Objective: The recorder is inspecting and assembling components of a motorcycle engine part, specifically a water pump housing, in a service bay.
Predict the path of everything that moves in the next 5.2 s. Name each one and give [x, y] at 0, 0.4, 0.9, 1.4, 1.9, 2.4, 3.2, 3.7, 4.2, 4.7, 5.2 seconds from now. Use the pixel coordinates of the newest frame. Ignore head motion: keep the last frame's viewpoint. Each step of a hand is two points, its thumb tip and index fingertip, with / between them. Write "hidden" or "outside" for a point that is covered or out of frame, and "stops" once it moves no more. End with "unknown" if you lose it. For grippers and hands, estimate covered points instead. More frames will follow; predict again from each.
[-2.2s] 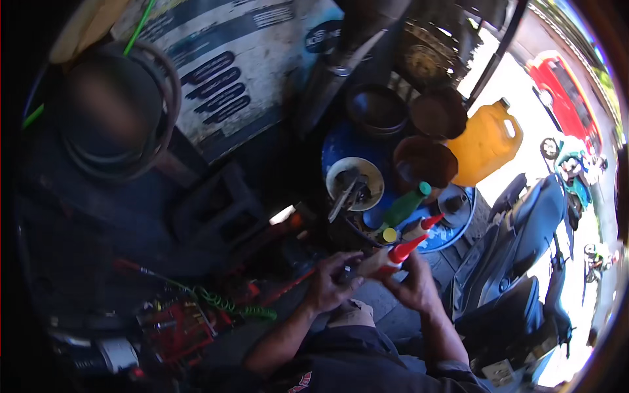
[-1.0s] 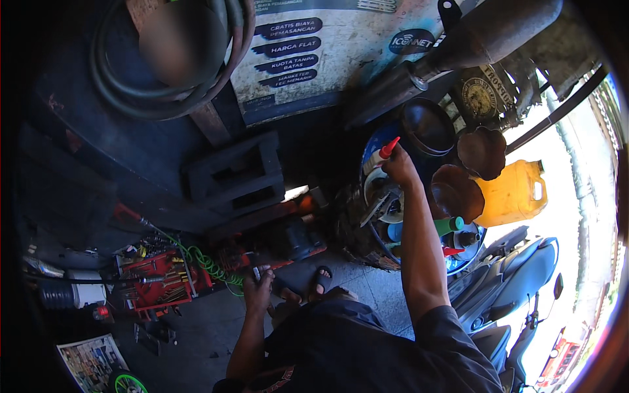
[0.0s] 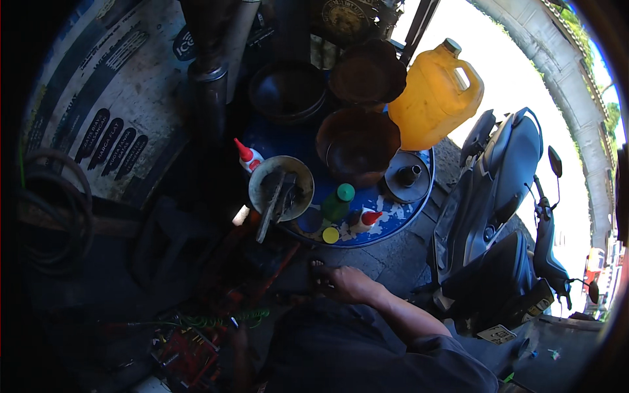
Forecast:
green plastic bottle: [337, 203] [337, 203] [337, 203] [337, 203] [337, 203] [337, 203] [337, 203] [337, 203] [337, 203] [337, 215] [346, 218]
left hand: [243, 321]/[235, 318] [244, 316]/[233, 312] [241, 319]/[235, 318] [246, 325]/[243, 325] [249, 329]/[246, 329] [252, 339]/[250, 339] [250, 334]/[251, 335] [253, 335]/[253, 336] [255, 334]/[256, 336] stops
right hand: [320, 290]/[319, 275] [407, 161]/[401, 173] [378, 168]/[373, 170] [432, 178]/[432, 178] [404, 180]/[413, 167] [415, 167]/[423, 159] [390, 229]/[385, 198] [370, 226]/[372, 196] [380, 218]/[384, 177] [353, 208]/[346, 192] [362, 210]/[353, 196]

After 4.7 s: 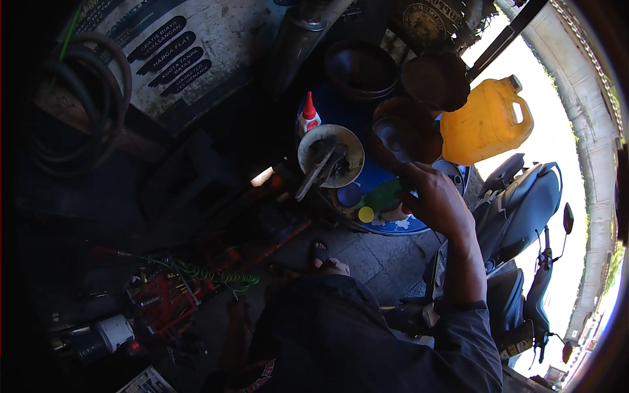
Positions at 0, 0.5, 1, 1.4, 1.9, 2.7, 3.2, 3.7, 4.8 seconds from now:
green plastic bottle: [385, 195] [389, 201] [392, 215] [386, 214] [391, 217] stops
orange-handled pliers: hidden hidden hidden hidden hidden [262, 345] [256, 313] [224, 331] [168, 314]
small metal shaft part: hidden hidden hidden hidden hidden hidden [231, 287] [209, 324] hidden
left hand: [243, 295]/[243, 298] [244, 297]/[244, 301] [246, 300]/[246, 302] [245, 295]/[245, 299] [248, 300]/[249, 305] [252, 302]/[255, 307] [238, 281]/[247, 287] [205, 319]/[209, 312] outside
right hand: [402, 192]/[400, 176] [408, 197]/[405, 181] [410, 216]/[410, 200] [399, 216]/[405, 202] [389, 220]/[401, 193] [335, 209]/[349, 202] [274, 308]/[265, 271] [250, 333]/[245, 316] [179, 307]/[173, 298]

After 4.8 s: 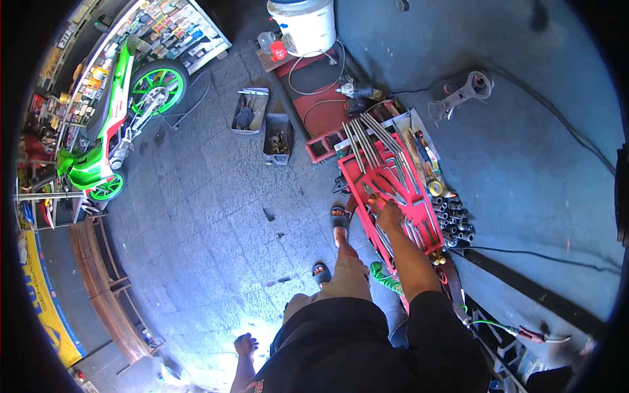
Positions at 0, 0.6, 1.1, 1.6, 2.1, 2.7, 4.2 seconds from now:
left hand: [249, 334]/[251, 334] [254, 320]/[255, 320] [247, 278]/[248, 278] [252, 205]/[252, 204] [452, 337]/[452, 331] unknown
right hand: [378, 213]/[390, 203] [388, 201]/[396, 198] [388, 224]/[397, 218] [413, 336]/[413, 336] outside unknown

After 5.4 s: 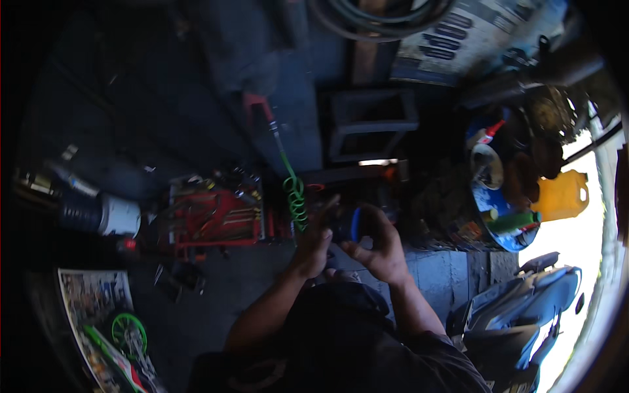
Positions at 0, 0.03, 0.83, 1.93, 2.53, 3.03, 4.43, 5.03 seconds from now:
small grease jar: [341, 223] [335, 223] [286, 223] [258, 249] [246, 241] [255, 238] [289, 239] [306, 244]
blue jar lid: [355, 224] [347, 225] [298, 223] [302, 272] [285, 274] [293, 267] [303, 236] [318, 242]
left hand: [327, 230]/[331, 207] [322, 229]/[328, 204] [278, 227]/[286, 210] [229, 229]/[260, 233] [235, 245]/[245, 215] [244, 249]/[253, 216] [284, 250]/[285, 218] [289, 221]/[312, 242]
right hand: [357, 240]/[372, 203] [344, 245]/[357, 205] [291, 243]/[299, 210] [314, 288]/[272, 248] [289, 296]/[265, 246] [301, 250]/[265, 250] [307, 264]/[311, 190] [319, 267]/[320, 205]

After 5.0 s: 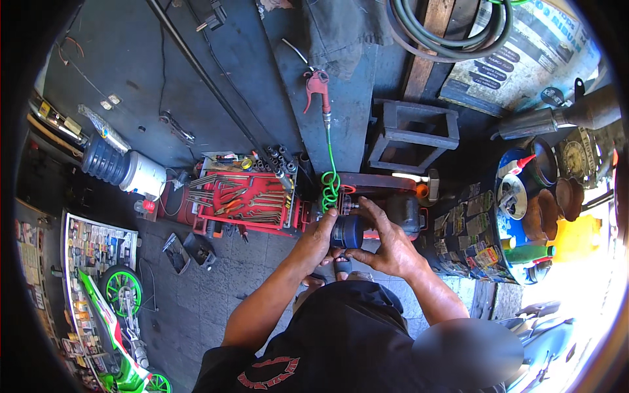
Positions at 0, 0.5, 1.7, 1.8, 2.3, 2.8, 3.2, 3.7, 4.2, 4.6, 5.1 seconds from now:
small grease jar: [341, 232] [343, 227] [369, 220] [404, 229] hidden hidden hidden hidden hidden hidden hidden
blue jar lid: [354, 232] [355, 228] [379, 225] [406, 229] hidden hidden hidden hidden hidden hidden hidden
metal water pump housing: hidden hidden hidden hidden hidden [201, 253] [201, 253] [201, 253] [204, 253] [194, 249] [173, 253]
left hand: [330, 207]/[345, 233] [338, 219]/[345, 212] [360, 215]/[366, 204] [368, 215]/[371, 203] [299, 233]/[298, 234] [260, 299]/[261, 304] [229, 324]/[235, 325] [206, 309]/[212, 310] [175, 282]/[179, 281] [169, 255]/[173, 255] [169, 247]/[177, 245]
right hand: [349, 256]/[363, 196] [347, 250]/[372, 195] [371, 243]/[407, 202] [397, 244]/[437, 221] [520, 272]/[536, 277] [416, 272]/[430, 264] [262, 228]/[263, 207] [206, 267]/[204, 253] [208, 258]/[202, 244] [197, 255]/[195, 239] [174, 261]/[174, 240]

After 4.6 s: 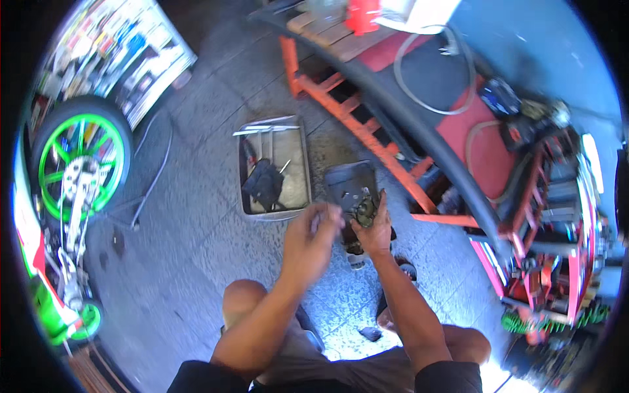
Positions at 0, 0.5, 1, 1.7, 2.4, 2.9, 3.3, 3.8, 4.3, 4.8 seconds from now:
metal water pump housing: [364, 209] [385, 230] [373, 219] [373, 219] [393, 222] [379, 245] [368, 255] [383, 248] [388, 248] [390, 247]
left hand: [336, 211]/[337, 211] [369, 189]/[399, 203] [350, 187]/[385, 206] [356, 193]/[382, 204] [368, 201]/[396, 204] [382, 203]/[395, 230] [387, 213]/[388, 240] [390, 216]/[400, 221] [393, 219]/[403, 215] [386, 215]/[403, 213]
right hand: [352, 223]/[387, 191] [363, 258]/[436, 199] [405, 265]/[419, 219] [388, 278]/[375, 231] [434, 272]/[399, 235] [420, 257]/[405, 227] [406, 261]/[388, 239] [416, 271]/[395, 237] [402, 277]/[395, 237] [412, 263]/[411, 231]

